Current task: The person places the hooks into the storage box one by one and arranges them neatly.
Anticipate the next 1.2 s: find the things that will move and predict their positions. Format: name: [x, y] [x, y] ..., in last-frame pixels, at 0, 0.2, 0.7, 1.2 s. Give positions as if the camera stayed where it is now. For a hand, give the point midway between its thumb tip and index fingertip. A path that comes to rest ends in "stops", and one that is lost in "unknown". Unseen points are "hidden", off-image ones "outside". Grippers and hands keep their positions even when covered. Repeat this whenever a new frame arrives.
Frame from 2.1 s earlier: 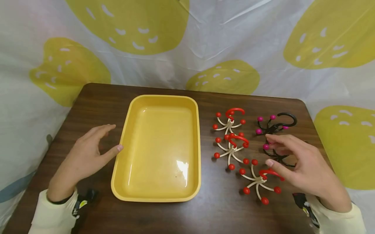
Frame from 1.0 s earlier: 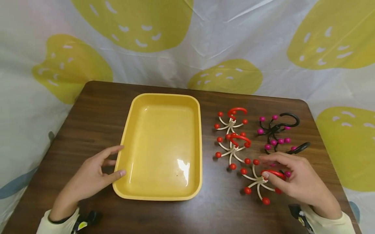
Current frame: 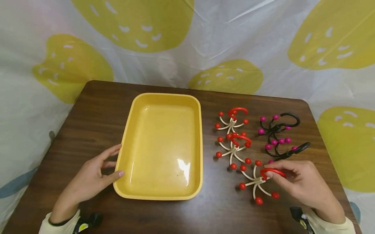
cream multi-prong hook with red hanger and red balls: [260, 180] [256, 179] [252, 174] [247, 171]
right hand: [263, 169] [264, 169] [264, 166] [259, 161]

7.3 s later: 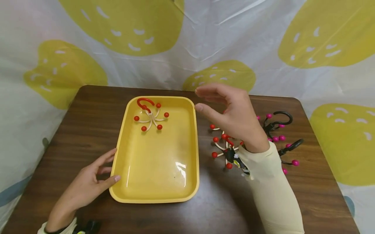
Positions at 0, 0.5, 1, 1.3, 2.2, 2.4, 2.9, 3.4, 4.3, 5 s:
black multi-prong hook with magenta balls: [284, 151] [284, 151] [284, 151] [284, 151] [284, 151] [278, 153] [277, 153] [276, 151] [278, 145] [269, 127]
right hand: [198, 101] [244, 108] [286, 118] [295, 126] [290, 139] [291, 140] [292, 141] [293, 140] [299, 129] [296, 108]

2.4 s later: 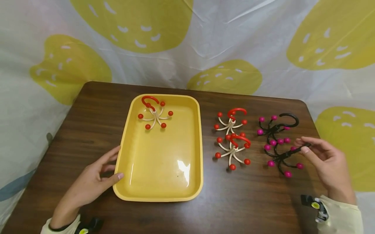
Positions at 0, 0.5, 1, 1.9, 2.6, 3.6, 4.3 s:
black multi-prong hook with magenta balls: [285, 155] [284, 156] [283, 154] [286, 147] [280, 129] [220, 112] [196, 109]
right hand: [297, 143] [298, 144] [299, 142] [306, 132] [305, 111] [237, 90] [204, 91]

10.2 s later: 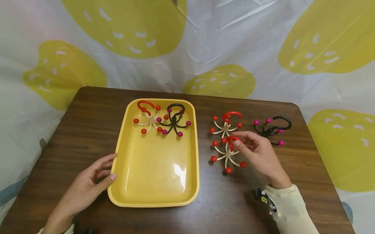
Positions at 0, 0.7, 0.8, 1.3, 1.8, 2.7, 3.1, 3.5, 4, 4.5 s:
cream multi-prong hook with red hanger and red balls: [229, 153] [229, 153] [229, 153] [228, 151] [228, 147] [209, 140] [193, 137] [177, 139] [158, 141] [148, 145]
right hand: [233, 138] [234, 138] [234, 139] [234, 136] [235, 131] [213, 124] [195, 121] [177, 121] [154, 123] [142, 128]

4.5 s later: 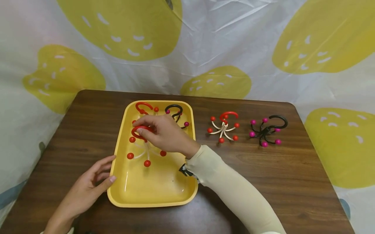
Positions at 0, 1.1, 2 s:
right hand: [140, 129] [140, 135] [153, 127]

